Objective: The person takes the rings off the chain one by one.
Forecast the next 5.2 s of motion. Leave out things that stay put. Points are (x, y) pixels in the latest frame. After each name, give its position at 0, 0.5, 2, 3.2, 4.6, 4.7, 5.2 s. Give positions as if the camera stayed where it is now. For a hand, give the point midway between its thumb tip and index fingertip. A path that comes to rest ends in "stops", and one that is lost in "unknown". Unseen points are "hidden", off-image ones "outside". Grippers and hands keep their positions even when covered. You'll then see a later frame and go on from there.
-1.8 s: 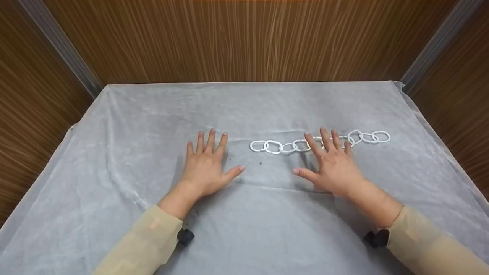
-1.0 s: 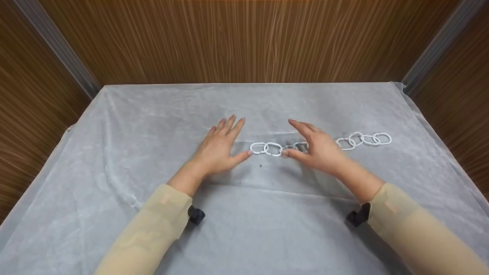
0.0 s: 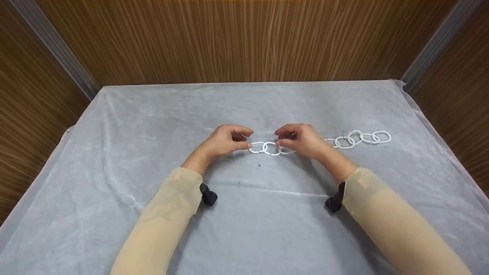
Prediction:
small white oval ring: (258, 147) (257, 147) (258, 147) (260, 147) (261, 158) stops
white plastic ring chain: (338, 142) (338, 142) (338, 142) (339, 143) (329, 145) stops
left hand: (256, 137) (257, 147) (256, 150) (262, 145) (261, 154) stops
right hand: (281, 137) (279, 142) (278, 144) (280, 138) (279, 147) stops

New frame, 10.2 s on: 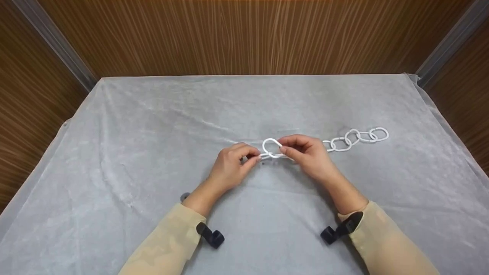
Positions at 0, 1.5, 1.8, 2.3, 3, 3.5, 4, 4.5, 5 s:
small white oval ring: (264, 156) (250, 137) (241, 126) (227, 113) (226, 116) (227, 119) stops
left hand: (264, 155) (248, 133) (238, 121) (224, 109) (224, 112) (225, 115) (224, 115) (231, 113) (252, 123)

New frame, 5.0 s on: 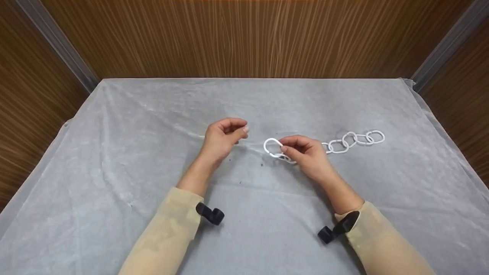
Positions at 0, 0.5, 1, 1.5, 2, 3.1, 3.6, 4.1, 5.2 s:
left hand: (252, 124) (259, 140) (264, 146) (267, 148) (268, 149) (269, 151) (270, 151) (266, 148) (263, 142)

